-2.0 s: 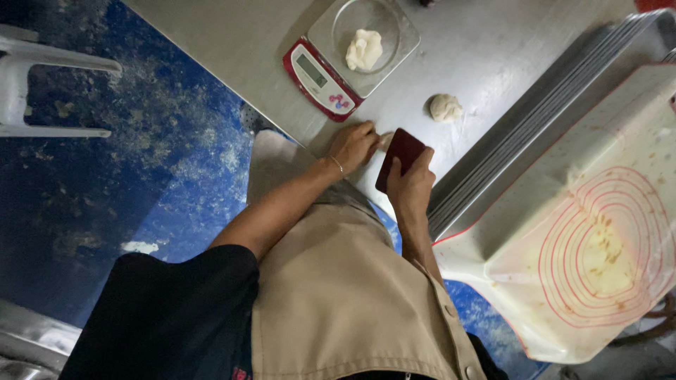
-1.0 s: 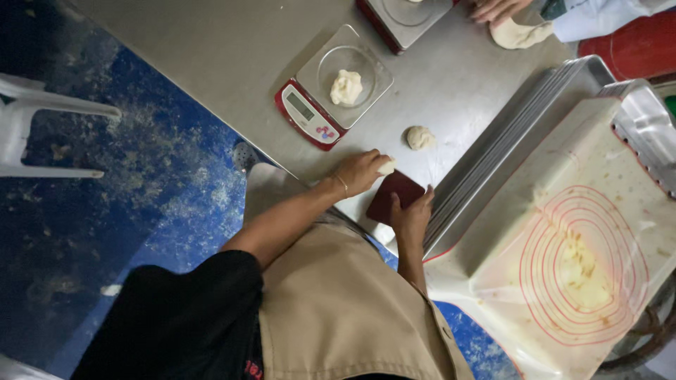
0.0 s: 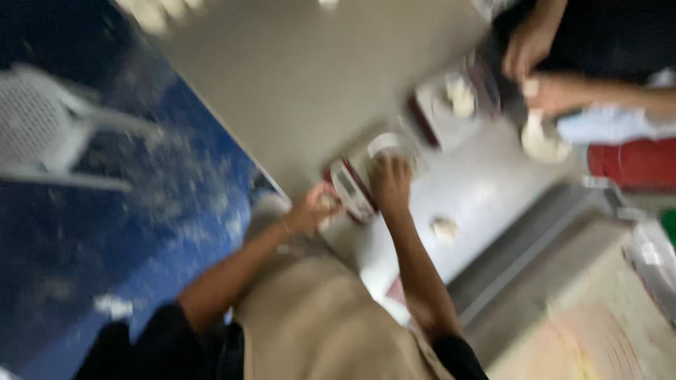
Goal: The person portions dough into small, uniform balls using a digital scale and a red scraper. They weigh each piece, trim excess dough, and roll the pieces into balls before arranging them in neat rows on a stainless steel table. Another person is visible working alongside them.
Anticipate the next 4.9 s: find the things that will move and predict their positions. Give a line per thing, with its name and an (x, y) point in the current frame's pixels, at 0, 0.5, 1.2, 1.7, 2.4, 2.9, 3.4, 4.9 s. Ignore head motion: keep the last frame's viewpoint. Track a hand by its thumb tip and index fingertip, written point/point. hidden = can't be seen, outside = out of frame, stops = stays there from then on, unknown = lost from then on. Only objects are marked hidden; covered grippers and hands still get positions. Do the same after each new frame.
small dough ball: (389, 160) (353, 63) (353, 63) (353, 63) (353, 63) hidden hidden hidden
soft dough piece: (326, 205) (321, 180) (344, 216) (362, 245) (267, 177) (325, 235) (268, 178) (356, 237)
left hand: (342, 210)/(336, 201) (339, 186)/(334, 180) (417, 279)/(446, 249) (350, 248)/(359, 240) (262, 188)/(267, 184) (332, 241)/(330, 240) (275, 176)/(272, 175) (371, 227)/(364, 227)
right hand: (379, 172)/(386, 158) (452, 194)/(477, 182) (414, 259)/(415, 246) (377, 252)/(374, 250) (373, 191)/(398, 154) (340, 249)/(340, 235) (396, 194)/(396, 185) (367, 234)/(375, 212)

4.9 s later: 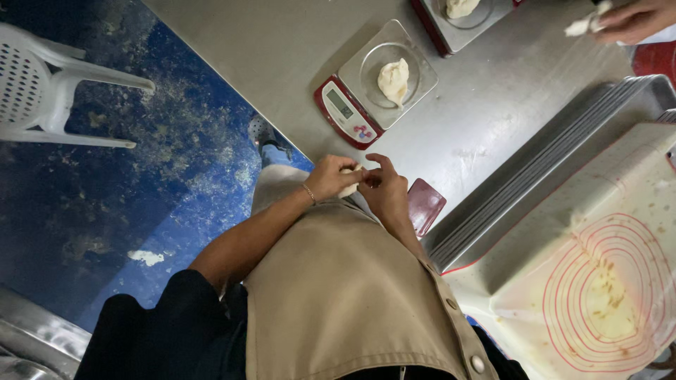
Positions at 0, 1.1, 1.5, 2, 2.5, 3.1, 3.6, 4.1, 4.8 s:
small dough ball: (394, 80) (394, 80) (394, 80) (394, 80) (394, 80) (394, 80) (394, 80) (486, 67) hidden
soft dough piece: (350, 184) (367, 181) (374, 180) (307, 153) (328, 166) (352, 181) (358, 171) (413, 79) (423, 115)
left hand: (366, 172)/(359, 173) (384, 128)/(406, 110) (380, 182)/(386, 173) (324, 141)/(324, 139) (385, 120)/(407, 102) (357, 163)/(369, 165) (359, 155)/(369, 162) (418, 116)/(435, 75) (267, 18)/(279, 9)
right hand: (361, 180)/(369, 157) (412, 173)/(400, 176) (399, 182)/(382, 182) (398, 145)/(404, 142) (417, 159)/(418, 171) (355, 185)/(358, 170) (379, 165)/(387, 148) (485, 94)/(476, 77) outside

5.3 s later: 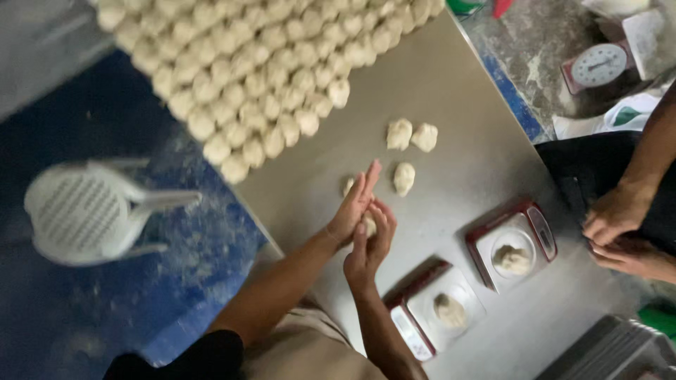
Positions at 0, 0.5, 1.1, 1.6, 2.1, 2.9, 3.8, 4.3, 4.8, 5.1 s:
small dough ball: (349, 187) (349, 187) (349, 187) (349, 187) (349, 187) (364, 216) (409, 62) hidden hidden hidden
small dough ball: (368, 225) (357, 109) (370, 95) hidden hidden hidden hidden hidden hidden hidden
small dough ball: (404, 177) (404, 177) (404, 177) (404, 177) (413, 184) (414, 77) hidden hidden hidden hidden
small dough ball: (398, 134) (398, 134) (445, 127) (371, 88) hidden hidden hidden hidden hidden hidden
small dough ball: (425, 137) (425, 137) (427, 145) (428, 150) (399, 86) hidden hidden hidden hidden hidden
small dough ball: hidden hidden hidden hidden hidden (409, 182) (447, 157) (420, 80) hidden hidden
left hand: (359, 174)/(377, 163) (348, 152)/(354, 133) (353, 140)/(364, 127) (374, 121)/(382, 108) (381, 111)/(395, 99) (400, 108)/(418, 88) (397, 102)/(405, 86) (417, 97)/(440, 62) (446, 77)/(467, 38) (391, 246)/(414, 227)
right hand: (372, 215)/(380, 196) (371, 140)/(400, 112) (432, 150)/(430, 144) (419, 154)/(432, 144) (407, 183)/(423, 173) (352, 222)/(362, 207) (436, 160)/(451, 152) (447, 186)/(449, 181) (386, 277)/(392, 276) (414, 336)/(420, 337)

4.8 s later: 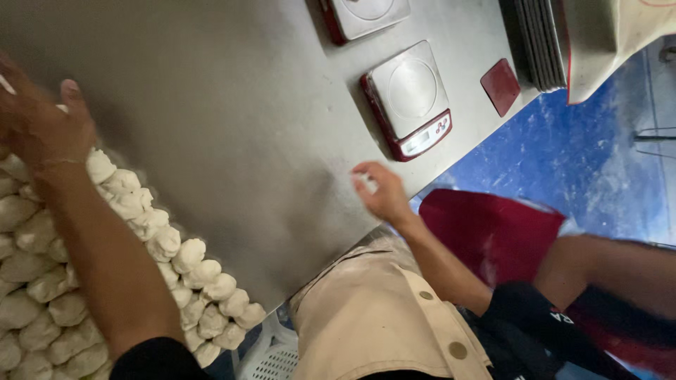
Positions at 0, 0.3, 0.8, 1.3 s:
left hand: (68, 86)/outside (321, 164)/(301, 130) (298, 161)/(275, 138) (406, 105)/(403, 88)
right hand: (355, 178)/(356, 170) (437, 146)/(441, 139) (484, 170)/(506, 169) (475, 172)/(479, 164)

